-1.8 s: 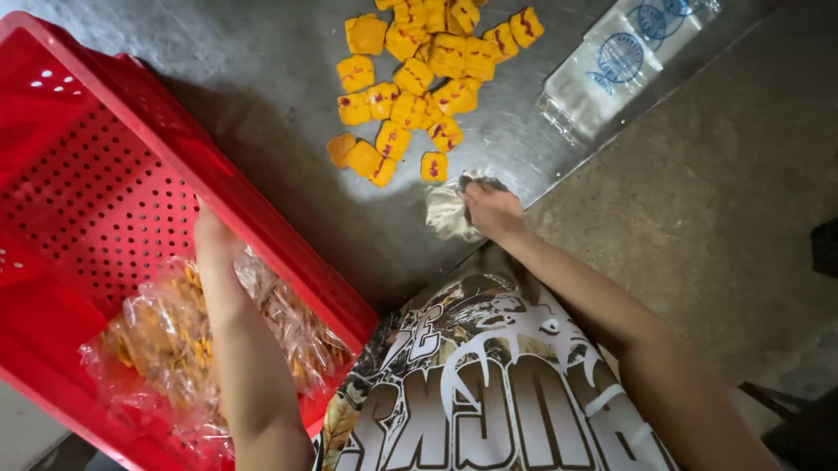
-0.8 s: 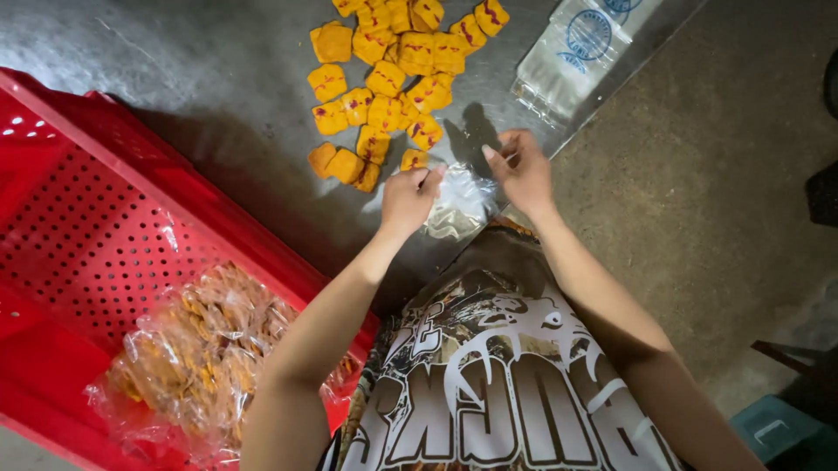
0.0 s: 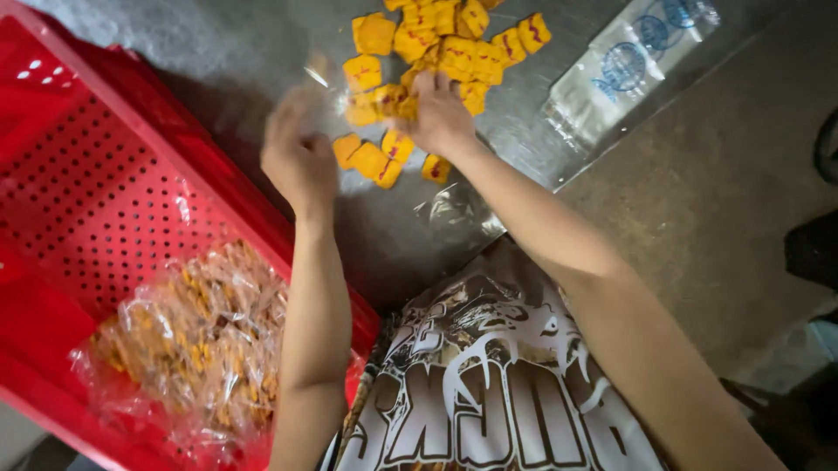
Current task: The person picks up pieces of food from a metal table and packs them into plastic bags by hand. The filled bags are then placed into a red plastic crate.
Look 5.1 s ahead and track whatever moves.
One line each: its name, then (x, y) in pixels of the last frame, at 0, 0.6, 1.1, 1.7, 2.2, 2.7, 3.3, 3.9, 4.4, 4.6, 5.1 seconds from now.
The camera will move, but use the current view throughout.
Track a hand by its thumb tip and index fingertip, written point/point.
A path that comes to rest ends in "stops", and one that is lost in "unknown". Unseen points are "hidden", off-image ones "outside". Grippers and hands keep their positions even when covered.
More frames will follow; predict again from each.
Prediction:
clear plastic bag: (327, 85) (318, 71) (326, 75) (304, 74) (389, 129) (451, 113) (448, 137) outside (212, 211) (208, 211) (213, 218)
stack of yellow biscuits: (406, 107) (396, 154) (447, 177) (363, 174) (439, 141) (450, 126) (450, 140) outside (213, 216) (211, 216) (218, 219)
left hand: (308, 133)/(306, 90) (299, 123)/(294, 79) (305, 122)/(301, 80) (292, 122)/(279, 81) (387, 149)/(394, 106) (449, 183)/(478, 136) (446, 153)/(426, 112) (27, 204)/outside (225, 214)/(207, 184) (231, 209)/(204, 187) (370, 140)/(323, 90)
right hand: (396, 125)/(420, 88) (406, 160)/(382, 139) (459, 183)/(441, 158) (365, 185)/(357, 156) (433, 156)/(448, 121) (451, 149)/(478, 128) (464, 160)/(478, 163) (474, 187)/(483, 181) (467, 197)/(479, 193) (451, 220)/(471, 209) (471, 193)/(480, 197)

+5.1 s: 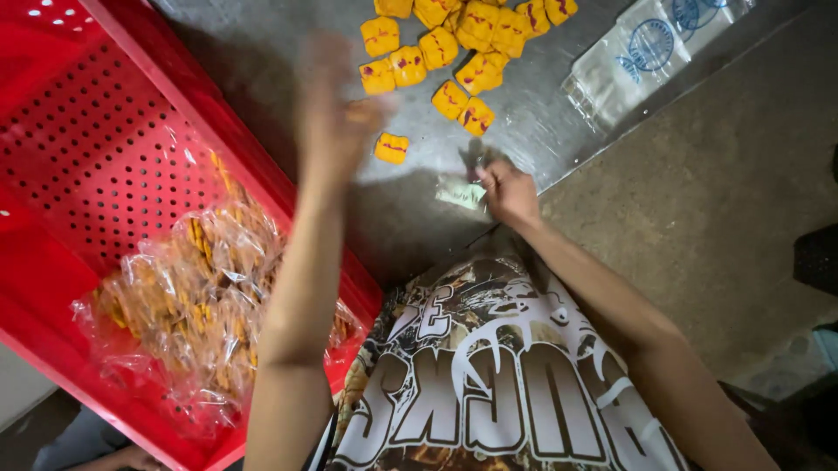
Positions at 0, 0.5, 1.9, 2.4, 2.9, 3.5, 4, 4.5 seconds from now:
clear plastic bag: (462, 191) (456, 165) (399, 83) (393, 83) (399, 82) (403, 85) (407, 89) (411, 90)
stack of yellow biscuits: hidden hidden (505, 42) (460, 151) (453, 150) stops
left hand: (382, 102)/(336, 45) (445, 150)/(435, 152) (369, 104)/(378, 68) (363, 101)/(371, 67) (371, 103)/(378, 67) (373, 104)/(383, 68) (376, 107)/(387, 72) (379, 107)/(390, 71)
right hand: (480, 170)/(489, 175) (500, 149)/(513, 153) (509, 45)/(526, 35) (471, 149)/(476, 135) (456, 151)/(475, 123) (457, 149)/(481, 124) (460, 153)/(468, 131) (460, 149)/(473, 129)

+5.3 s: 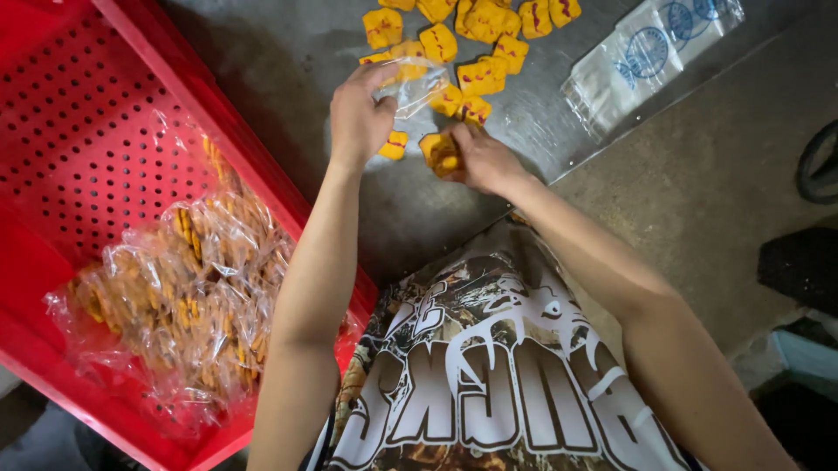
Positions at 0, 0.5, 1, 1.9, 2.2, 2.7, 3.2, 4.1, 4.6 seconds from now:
clear plastic bag: (416, 84) (414, 76) (445, 90) (455, 101) (449, 98) (425, 150) (171, 158) (202, 157) (202, 157)
stack of yellow biscuits: (441, 154) (435, 157) (454, 116) (451, 109) (451, 117) (412, 160) (177, 172) (207, 161) (207, 161)
left hand: (386, 101)/(394, 66) (380, 98)/(396, 56) (446, 135)/(439, 76) (443, 139)/(454, 68) (448, 111)/(436, 52) (396, 158)/(398, 148) (156, 159)/(144, 150) (403, 98)/(362, 38) (412, 108)/(402, 64)
right hand: (446, 177)/(448, 136) (434, 176)/(434, 145) (446, 137)/(471, 92) (477, 145)/(461, 104) (468, 123)/(471, 118) (472, 148)/(484, 129) (510, 158)/(522, 141) (591, 96)/(596, 99) (602, 83)/(606, 86)

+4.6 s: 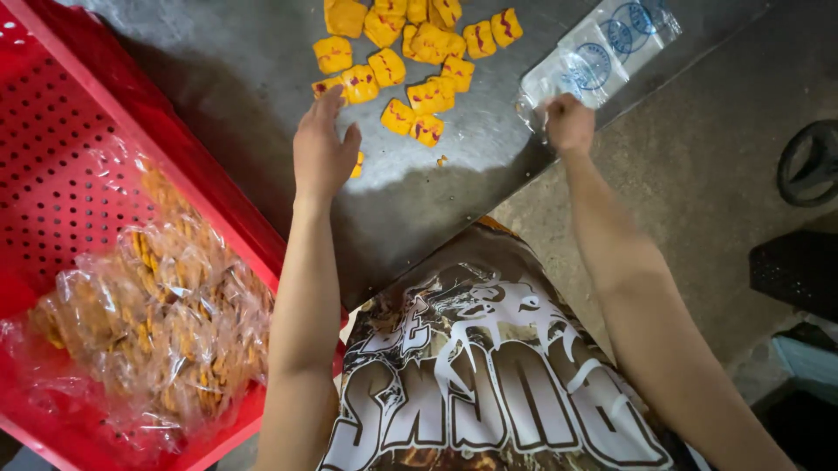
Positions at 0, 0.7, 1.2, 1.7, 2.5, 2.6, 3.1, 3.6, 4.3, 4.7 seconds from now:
clear plastic bag: (540, 111) (441, 130) (427, 179) (400, 128) (317, 74) (315, 69) (307, 59) (266, 40) (366, 85) (402, 97)
clear plastic bag: hidden (461, 159) (447, 208) (428, 173) stops
stack of yellow biscuits: hidden hidden hidden hidden (438, 92) (441, 90) (463, 59) (349, 164) (397, 114) (406, 105)
left hand: (354, 128)/(339, 88) (407, 154)/(407, 155) (411, 188)/(406, 186) (408, 163)/(400, 155) (317, 121)/(317, 78) (315, 120)/(315, 77) (305, 112)/(303, 71) (282, 103)/(272, 60) (382, 134)/(370, 85) (415, 156)/(433, 103)
right hand: (550, 99)/(555, 101) (482, 119)/(462, 128) (456, 145)/(446, 169) (415, 159)/(422, 157) (430, 99)/(469, 81) (436, 95)/(460, 87) (462, 72)/(481, 47) (348, 180)/(346, 151) (392, 132)/(409, 88) (415, 115)/(439, 95)

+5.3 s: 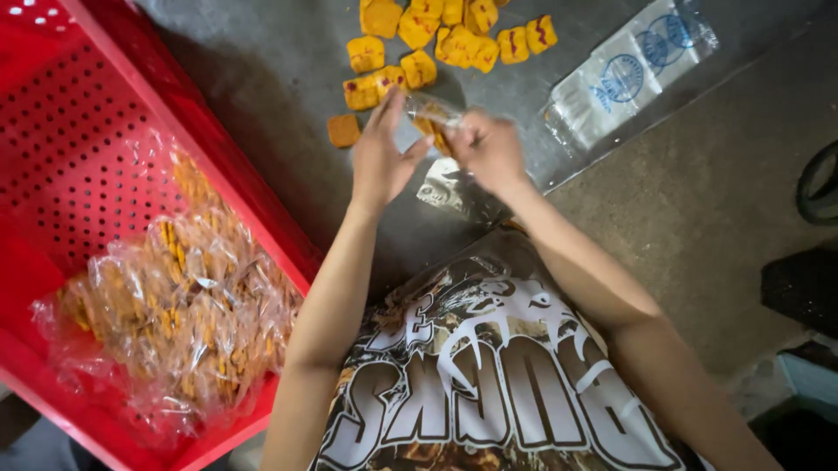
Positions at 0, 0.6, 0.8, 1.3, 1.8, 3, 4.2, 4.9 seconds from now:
clear plastic bag: (433, 120) (245, 109) outside (174, 176) (166, 179) stops
clear plastic bag: (456, 191) (456, 191) (456, 191) (456, 191) (452, 200) (433, 148) (346, 102) (326, 89)
stack of yellow biscuits: (436, 131) (158, 133) (1, 134) (172, 182) stops
stack of yellow biscuits: hidden hidden hidden hidden hidden hidden (485, 132) (413, 71)
left hand: (424, 136)/(397, 89) (257, 117)/(253, 115) (14, 143)/(8, 139) (191, 176)/(148, 157) (340, 149)/(328, 113) (411, 169)/(424, 160) (328, 123)/(337, 87) (316, 118)/(315, 83)
right hand: (452, 132)/(468, 140) (463, 139)/(469, 122) (481, 149)/(487, 135) (484, 160)/(502, 148) (468, 174)/(466, 170) (463, 139)/(471, 137) (475, 144)/(482, 120) (424, 96)/(418, 49)

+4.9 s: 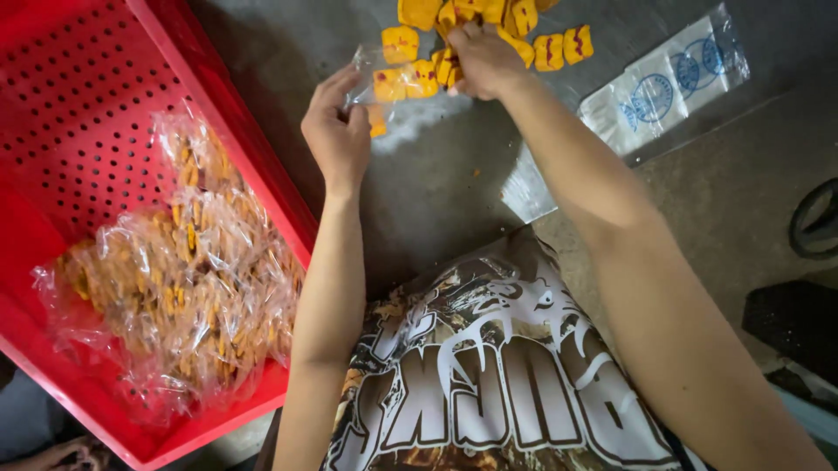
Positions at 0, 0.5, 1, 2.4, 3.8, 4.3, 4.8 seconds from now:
clear plastic bag: (386, 85) (400, 92) (424, 121) (460, 137) (456, 172) (126, 138) (171, 144)
stack of yellow biscuits: (448, 68) (442, 102) (467, 124) (473, 134) (454, 189) (130, 145) (174, 154)
left hand: (352, 107)/(356, 72) (368, 111)/(375, 77) (408, 132)/(415, 93) (456, 167)/(475, 105) (432, 176)/(423, 155) (124, 151)/(109, 151) (181, 167)/(147, 133)
right hand: (456, 95)/(456, 47) (442, 128)/(449, 72) (451, 136)/(470, 84) (467, 134)/(489, 91) (474, 155)/(495, 135) (508, 187)/(518, 174) (585, 143)/(584, 146)

